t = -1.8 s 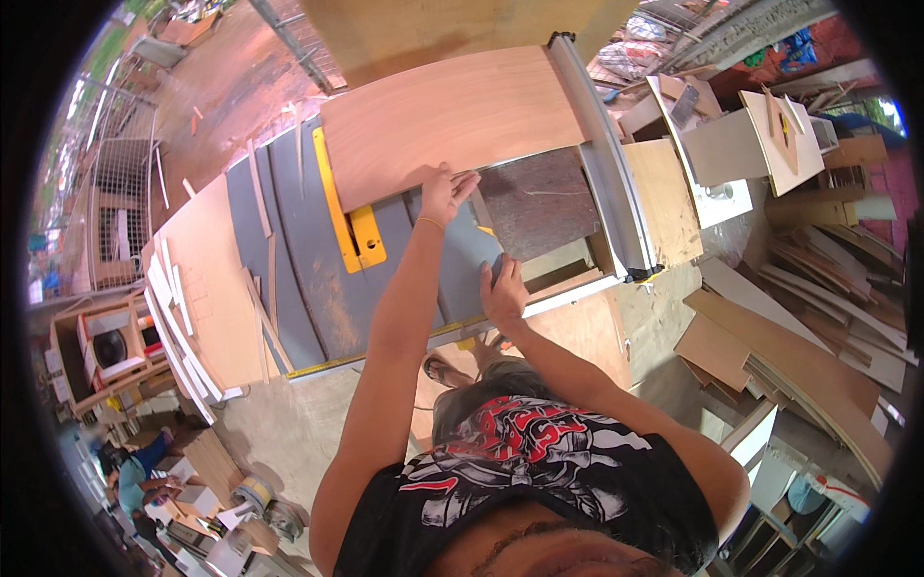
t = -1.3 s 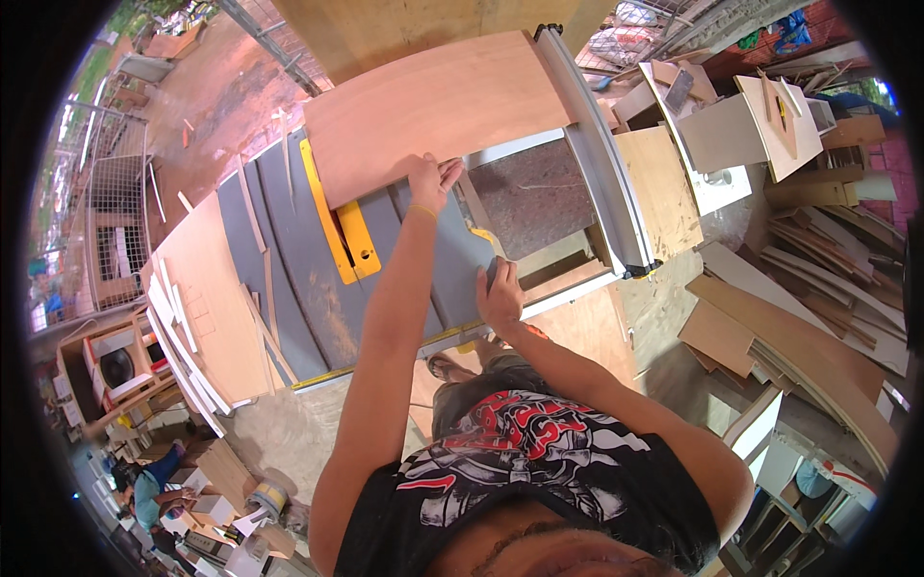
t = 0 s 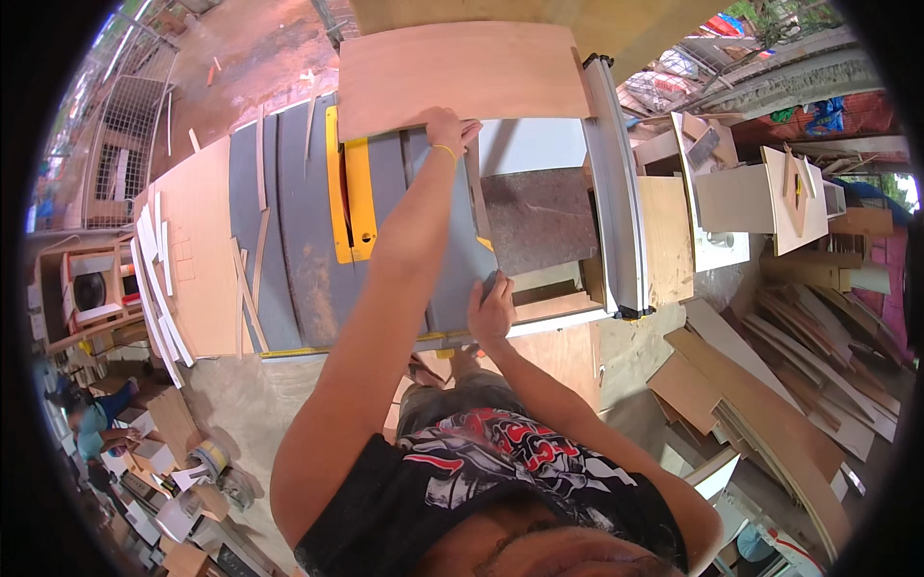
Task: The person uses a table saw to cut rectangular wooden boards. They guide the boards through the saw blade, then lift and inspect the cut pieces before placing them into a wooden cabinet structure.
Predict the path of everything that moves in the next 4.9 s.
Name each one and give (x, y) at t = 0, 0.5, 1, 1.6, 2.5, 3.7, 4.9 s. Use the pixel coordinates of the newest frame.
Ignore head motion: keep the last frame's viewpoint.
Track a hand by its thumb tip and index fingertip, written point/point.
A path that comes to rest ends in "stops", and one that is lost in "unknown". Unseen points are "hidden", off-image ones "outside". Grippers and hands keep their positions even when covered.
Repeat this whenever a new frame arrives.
rectangular plywood board: (462, 75) (467, 75) (474, 72) (412, 57) (304, 518) (363, 509) (253, 566)
left hand: (449, 109)/(461, 116) (477, 112)/(485, 126) (498, 80)/(496, 79) (416, 89)/(416, 75) (318, 544)/(315, 535) (382, 518)/(389, 512) outside/(268, 576)
right hand: (480, 284)/(502, 273) (477, 283)/(499, 271) (476, 284)/(498, 273) (480, 274)/(500, 268) (368, 368)/(371, 370) (250, 373)/(257, 367) (234, 550)/(244, 553)

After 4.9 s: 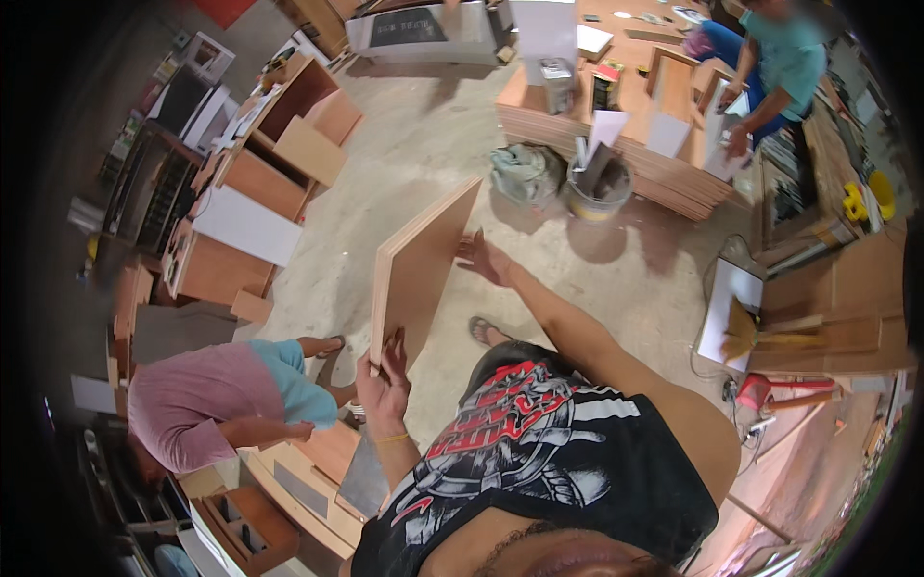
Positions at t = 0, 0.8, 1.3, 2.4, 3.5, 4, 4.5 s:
rectangular plywood board: (419, 274) (345, 106) (334, 95) (349, 50) (342, 28) (376, 7) outside
left hand: (366, 349)/(386, 331) (305, 227)/(318, 233) (277, 135)/(271, 136) (290, 50)/(291, 45) (304, 24)/(304, 24) (327, 32)/(330, 35) (334, 22)/(340, 23)
right hand: (474, 230)/(452, 237) (399, 55)/(384, 59) (414, 53)/(405, 65) (423, 57)/(415, 62) (398, 33)/(389, 36) outside/(407, 2) outside

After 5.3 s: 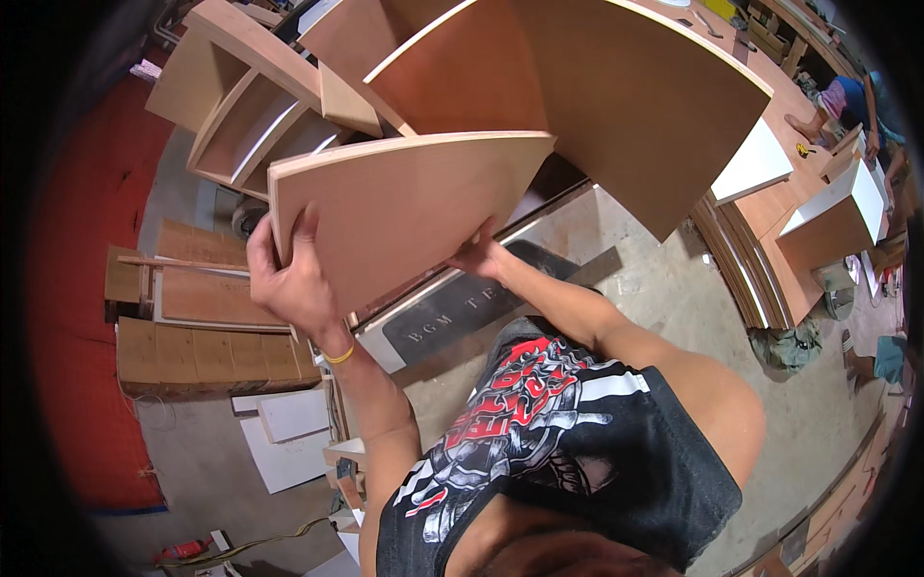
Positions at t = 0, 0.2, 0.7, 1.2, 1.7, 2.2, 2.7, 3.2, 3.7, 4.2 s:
rectangular plywood board: (404, 209) (428, 169) (488, 129) (478, 109) (472, 115) (459, 111) (461, 101) (458, 103) (467, 108) (484, 105)
left hand: (307, 206)/(284, 208) (380, 107)/(353, 102) (519, 41)/(490, 29) (455, 72)/(440, 48) (443, 143)/(412, 146) (452, 136)/(428, 137) (466, 132)/(434, 131) (464, 143)/(434, 140) (480, 150)/(456, 153) (476, 151)/(450, 156)
right hand: (493, 211)/(444, 231) (475, 206)/(428, 226) (467, 191)/(445, 192) (465, 189)/(452, 194) (486, 195)/(477, 221) (427, 76)/(418, 25) (441, 77)/(425, 37) (431, 85)/(415, 57) (431, 81)/(416, 53) (843, 162)/(829, 154)

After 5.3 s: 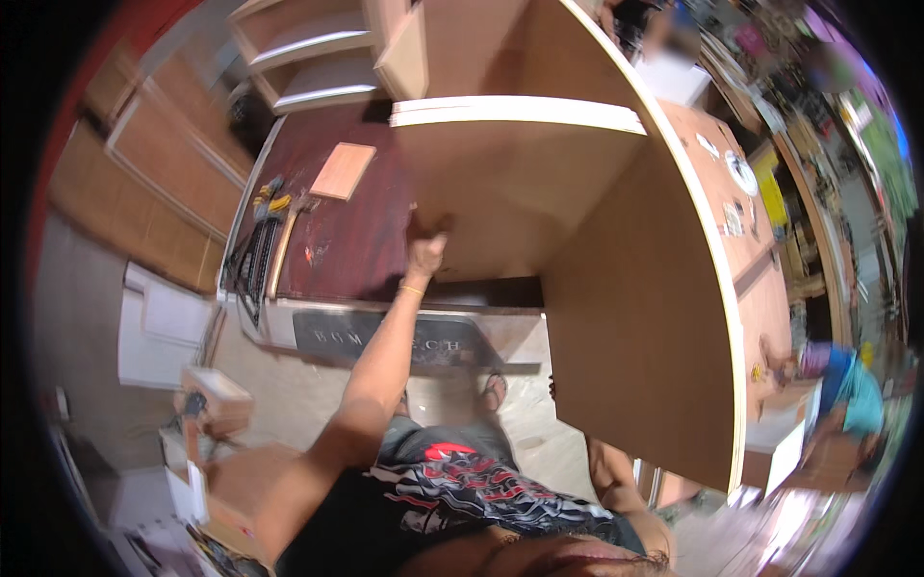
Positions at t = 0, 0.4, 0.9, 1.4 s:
rectangular plywood board: (505, 190) (411, 225) (482, 258) (586, 313)
partly assembled wooden cabinet: (606, 224) (495, 270) (558, 319) (551, 341)
left hand: (449, 239)/(442, 229) (346, 270)/(350, 250) (406, 273)/(385, 242) (580, 313)/(551, 280)
right hand: (624, 416)/(610, 412) (556, 457)/(544, 443) (544, 492)/(532, 469) (601, 501)/(597, 475)

